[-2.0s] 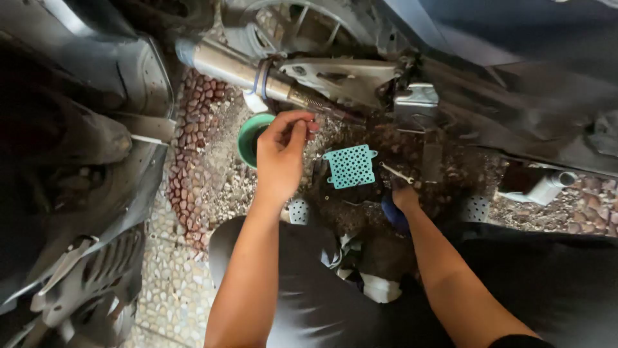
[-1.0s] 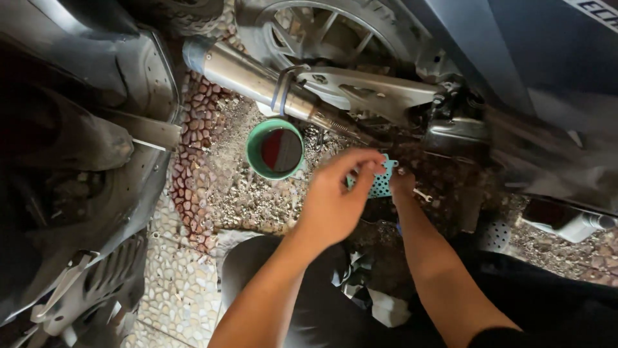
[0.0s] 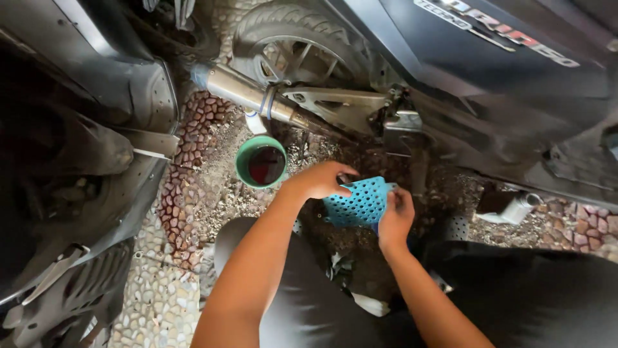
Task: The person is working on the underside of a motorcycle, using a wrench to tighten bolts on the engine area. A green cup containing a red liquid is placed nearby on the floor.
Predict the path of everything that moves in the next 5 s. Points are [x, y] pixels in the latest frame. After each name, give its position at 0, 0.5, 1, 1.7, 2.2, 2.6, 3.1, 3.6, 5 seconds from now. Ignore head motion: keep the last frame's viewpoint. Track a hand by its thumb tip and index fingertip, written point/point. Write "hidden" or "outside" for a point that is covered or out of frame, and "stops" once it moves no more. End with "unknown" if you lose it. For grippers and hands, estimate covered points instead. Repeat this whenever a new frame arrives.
teal perforated radiator cover: [359, 202] [376, 252] [384, 253] [411, 168] [416, 140] [415, 126] [409, 122] [400, 129] [385, 120]
left hand: [350, 197]/[357, 175] [339, 192]/[340, 177] [338, 197]/[326, 184] [380, 170]/[386, 170] [380, 164]/[390, 166] [385, 167]/[397, 168] [385, 176]/[384, 167] [374, 177]/[371, 170] [374, 171]/[362, 177]
right hand: [392, 196]/[394, 193] [410, 222]/[414, 217] [389, 214]/[389, 211] [429, 187]/[435, 184] [428, 180]/[436, 175] [428, 180]/[433, 175] [423, 182]/[429, 176] [410, 186]/[414, 181] [406, 185]/[414, 173]

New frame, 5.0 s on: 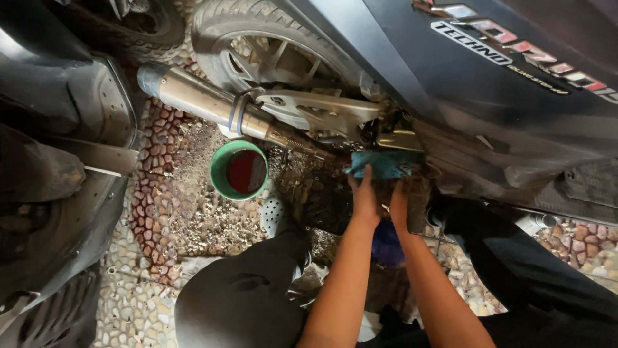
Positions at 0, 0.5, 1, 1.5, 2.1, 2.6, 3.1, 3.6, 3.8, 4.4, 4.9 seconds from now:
teal perforated radiator cover: [382, 164] [394, 162] [398, 162] [398, 162] [402, 159] [403, 161] [403, 160] [407, 160] [408, 158] [405, 159] [409, 161]
left hand: [367, 168]/[353, 170] [378, 166]/[368, 159] [377, 160]/[385, 156] [380, 171]/[377, 157] [365, 162]/[366, 154] [367, 161]/[365, 153] [371, 157]/[365, 151] [374, 159]/[372, 157] [376, 157]/[375, 155] [371, 155]/[369, 152] [372, 164]/[372, 158]
right hand: [402, 181]/[412, 167] [412, 177]/[411, 181] [413, 180]/[418, 174] [420, 180]/[423, 174] [444, 183]/[446, 174] [432, 181]/[456, 175] [449, 176]/[460, 168] [444, 176]/[437, 166] [451, 179]/[442, 166] [449, 184]/[439, 174] [442, 183]/[442, 177]

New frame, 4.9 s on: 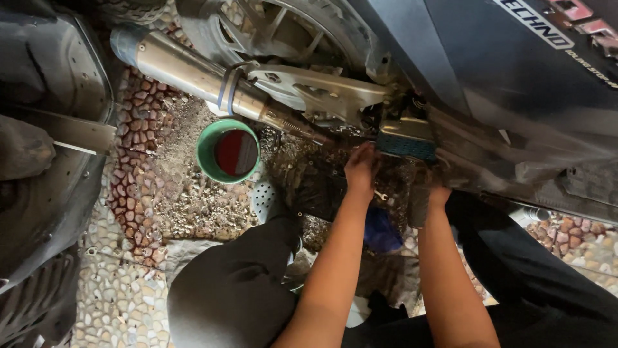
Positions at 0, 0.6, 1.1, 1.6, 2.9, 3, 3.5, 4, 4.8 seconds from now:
teal perforated radiator cover: [406, 147] [403, 150] [404, 149] [404, 150] [399, 154] [401, 152] [398, 151] [395, 150] [392, 153]
right hand: [438, 170]/[438, 164] [436, 170]/[441, 166] [429, 173]/[440, 165] [432, 174]/[439, 168] [478, 165]/[497, 155] [450, 164]/[469, 153] [432, 169]/[449, 159] [429, 172]/[447, 166] [428, 175]/[440, 169]

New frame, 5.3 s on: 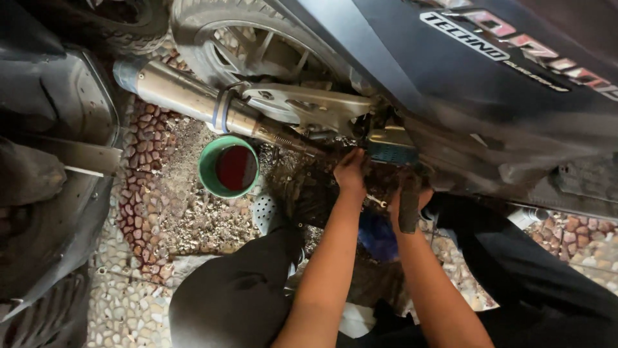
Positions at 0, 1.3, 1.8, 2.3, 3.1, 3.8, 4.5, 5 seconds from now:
left hand: [362, 151]/[359, 147] [384, 155]/[403, 123] [377, 140]/[399, 126] [366, 141]/[403, 126] [356, 139]/[406, 127] [370, 154]/[398, 128] [359, 137]/[401, 126] [370, 145]/[403, 122]
right hand: [410, 168]/[423, 160] [401, 163]/[410, 153] [371, 203]/[377, 198] [370, 219]/[378, 207] [344, 208]/[343, 199] [342, 208]/[342, 203] [354, 208]/[356, 204] [361, 174]/[361, 171]

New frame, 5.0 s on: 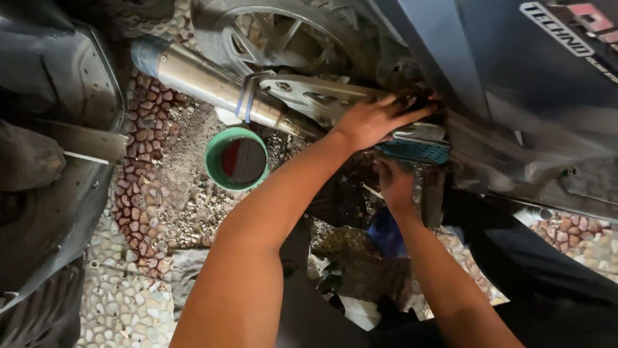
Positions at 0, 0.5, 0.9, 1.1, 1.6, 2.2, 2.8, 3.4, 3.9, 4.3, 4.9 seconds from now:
small silver wrench: [373, 190] [373, 190] [373, 190] [373, 190] hidden hidden hidden [376, 196] [374, 216] [493, 245] [447, 210]
left hand: [392, 133]/[431, 108] [391, 138]/[429, 111] [394, 138]/[433, 108] [393, 140]/[432, 110] [393, 130]/[432, 109] [390, 131]/[431, 111] [389, 127]/[431, 112] [359, 156]/[366, 129] [387, 210]/[387, 188] [470, 245]/[472, 233] [430, 211]/[429, 197]
right hand: [378, 163]/[378, 160] [379, 157]/[378, 153] [380, 156]/[380, 151] [380, 153]/[380, 151] [378, 153]/[384, 161] [382, 206]/[384, 206] [379, 211]/[383, 193] [415, 204]/[411, 189] [380, 226]/[379, 216] [513, 263]/[493, 255] [464, 217]/[443, 219]

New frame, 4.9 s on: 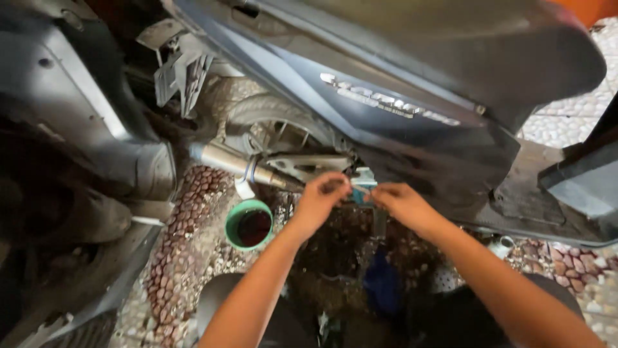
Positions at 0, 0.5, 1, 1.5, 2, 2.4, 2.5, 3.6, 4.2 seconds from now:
small silver wrench: [361, 190] [359, 196] [353, 198] [350, 166] [338, 159] [346, 164] [347, 164] [348, 233] [366, 187]
left hand: [346, 188]/[347, 182] [360, 195]/[357, 194] [344, 195]/[344, 194] [336, 172]/[339, 167] [328, 170]/[326, 163] [326, 178]/[329, 169] [329, 175]/[329, 166] [323, 159]/[324, 154] [310, 149]/[310, 144]
right hand: [374, 195]/[368, 203] [361, 210]/[361, 208] [368, 206]/[367, 208] [367, 172]/[368, 166] [359, 168]/[356, 160] [374, 172]/[373, 164] [376, 171]/[378, 169] [357, 245]/[356, 248] [377, 196]/[375, 191]

